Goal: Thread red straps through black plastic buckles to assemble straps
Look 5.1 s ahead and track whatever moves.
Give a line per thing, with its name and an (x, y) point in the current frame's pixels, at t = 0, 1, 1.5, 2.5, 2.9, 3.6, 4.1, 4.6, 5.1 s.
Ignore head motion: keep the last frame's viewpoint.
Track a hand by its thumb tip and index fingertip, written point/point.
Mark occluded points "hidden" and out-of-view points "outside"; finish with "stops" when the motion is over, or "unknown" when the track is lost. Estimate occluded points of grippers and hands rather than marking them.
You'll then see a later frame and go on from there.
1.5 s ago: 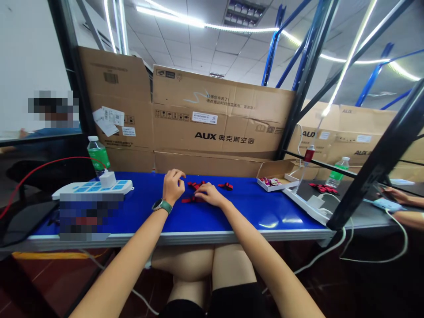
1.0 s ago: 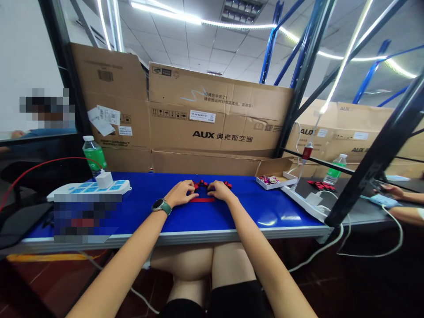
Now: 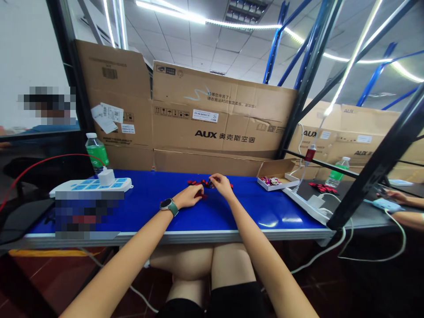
red strap: (201, 195) (199, 188) (199, 189) (201, 189) (206, 187) (200, 186) stops
black plastic buckle: (210, 182) (204, 184) (203, 187) (203, 188) (201, 188) (200, 183) stops
left hand: (202, 197)/(203, 195) (198, 186)/(198, 189) (200, 188)/(199, 191) (203, 196)/(200, 189) (198, 192)/(201, 190) (197, 184)/(198, 182) (198, 184)/(198, 184) (199, 186)/(200, 186) (196, 183)/(196, 186)
right hand: (211, 179)/(209, 178) (204, 187)/(203, 180) (203, 190)/(205, 184) (207, 188)/(208, 186) (214, 180)/(213, 178) (202, 184)/(201, 185) (202, 185)/(202, 189) (203, 184)/(201, 186) (201, 184)/(200, 185)

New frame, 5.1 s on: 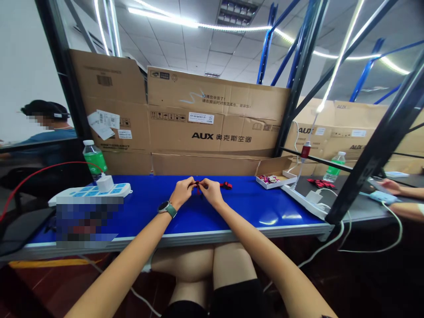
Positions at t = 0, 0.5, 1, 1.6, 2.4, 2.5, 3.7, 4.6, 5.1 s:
right hand: (200, 185)/(199, 187) (203, 181)/(205, 182) (202, 181)/(204, 179) (204, 180)/(204, 173) (201, 182)/(199, 183) (200, 182)/(198, 184) (197, 184)/(199, 186) (203, 183)/(203, 182) (201, 184)/(199, 182)

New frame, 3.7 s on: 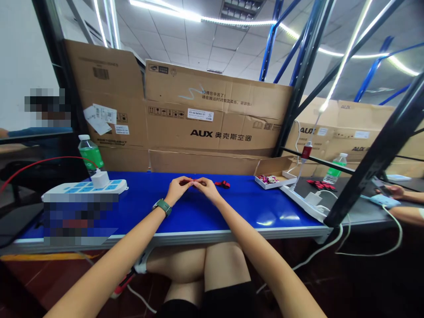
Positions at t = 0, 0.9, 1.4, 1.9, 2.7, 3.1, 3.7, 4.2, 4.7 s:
left hand: (195, 183)/(194, 182) (194, 185)/(195, 186) (188, 182)/(189, 183) (182, 184)/(186, 182) (178, 188)/(175, 182) (178, 188)/(179, 183) (189, 196)/(193, 183) (189, 189)/(191, 182) (189, 188)/(190, 180)
right hand: (195, 183)/(196, 184) (200, 182)/(200, 181) (198, 183)/(197, 181) (192, 190)/(194, 188) (235, 187)/(236, 183) (199, 189)/(198, 182) (193, 184)/(194, 181) (196, 181)/(195, 184) (211, 177)/(212, 168)

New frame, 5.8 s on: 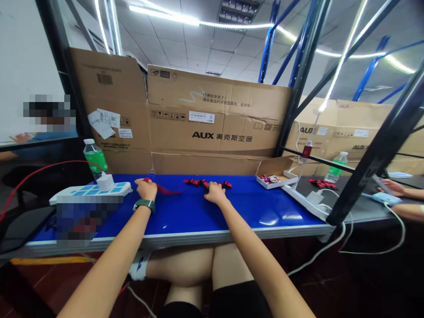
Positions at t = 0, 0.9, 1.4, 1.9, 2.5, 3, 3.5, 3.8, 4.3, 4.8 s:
red strap: hidden (174, 193) (157, 188) stops
red strap: (203, 184) (203, 183) (196, 187) (192, 185) (191, 183) (190, 185) (179, 182) (173, 190) (160, 186) (160, 186)
black plastic buckle: (207, 191) hidden hidden hidden hidden hidden hidden hidden (226, 193) (226, 193)
right hand: (206, 195)/(207, 186) (205, 184)/(206, 182) (197, 178)/(197, 184) (195, 187)/(198, 187) (199, 180)/(198, 183) (191, 191)/(191, 183) (192, 194)/(194, 190) (205, 194)/(207, 183) (199, 187)/(194, 185) (195, 188)/(196, 188)

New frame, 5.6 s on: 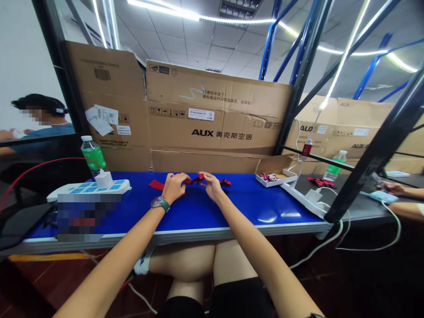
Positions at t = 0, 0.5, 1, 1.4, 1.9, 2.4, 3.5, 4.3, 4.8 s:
red strap: (225, 183) (225, 183) (225, 183) (225, 183) (225, 183) (225, 183) (225, 183) (217, 174) (212, 170)
red strap: (194, 180) (194, 183) (192, 188) (190, 185) (192, 184) (192, 182) (191, 184) (170, 173) (161, 196)
black plastic buckle: (224, 182) (224, 182) (224, 182) (224, 182) (224, 182) (224, 182) (224, 182) (219, 177) (215, 173)
left hand: (187, 183)/(191, 181) (193, 190)/(194, 182) (192, 191)/(193, 183) (189, 184)/(188, 183) (191, 183)/(190, 180) (191, 183)/(190, 183) (190, 184)/(189, 185) (162, 170)/(160, 171) (169, 178)/(168, 174)
right hand: (201, 174)/(199, 179) (197, 177)/(197, 181) (212, 176)/(209, 169) (193, 188)/(190, 182) (189, 188)/(191, 182) (190, 185)/(191, 177) (192, 186)/(191, 180) (218, 183)/(219, 177) (216, 168)/(214, 168)

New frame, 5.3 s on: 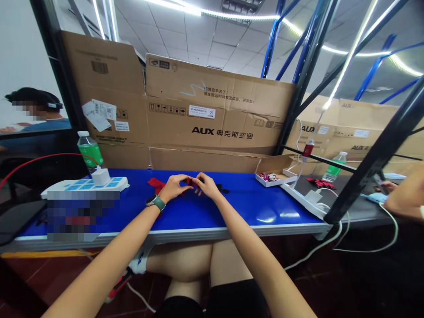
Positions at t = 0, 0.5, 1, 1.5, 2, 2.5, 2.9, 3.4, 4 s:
red strap: (190, 181) (191, 178) (186, 180) (182, 178) (187, 185) (170, 184) (179, 190) (173, 192) (170, 185)
red strap: (158, 193) (158, 193) (158, 193) (158, 193) (158, 193) (158, 193) (160, 209) (156, 204) (156, 202)
black plastic buckle: (192, 182) (194, 180) (190, 182) (196, 185) (207, 183) (222, 181) stops
left hand: (194, 188)/(193, 181) (192, 184)/(191, 176) (188, 180)/(186, 177) (174, 174)/(174, 175) (169, 177)/(162, 170) (189, 195)/(193, 187) (180, 184)/(174, 181) (177, 189)/(182, 181) (194, 191)/(197, 190)
right hand: (193, 180)/(196, 182) (199, 177)/(199, 178) (192, 185)/(193, 176) (193, 188)/(196, 185) (206, 184)/(206, 177) (188, 194)/(188, 184) (206, 186)/(207, 180) (201, 190)/(197, 185) (198, 186)/(196, 182)

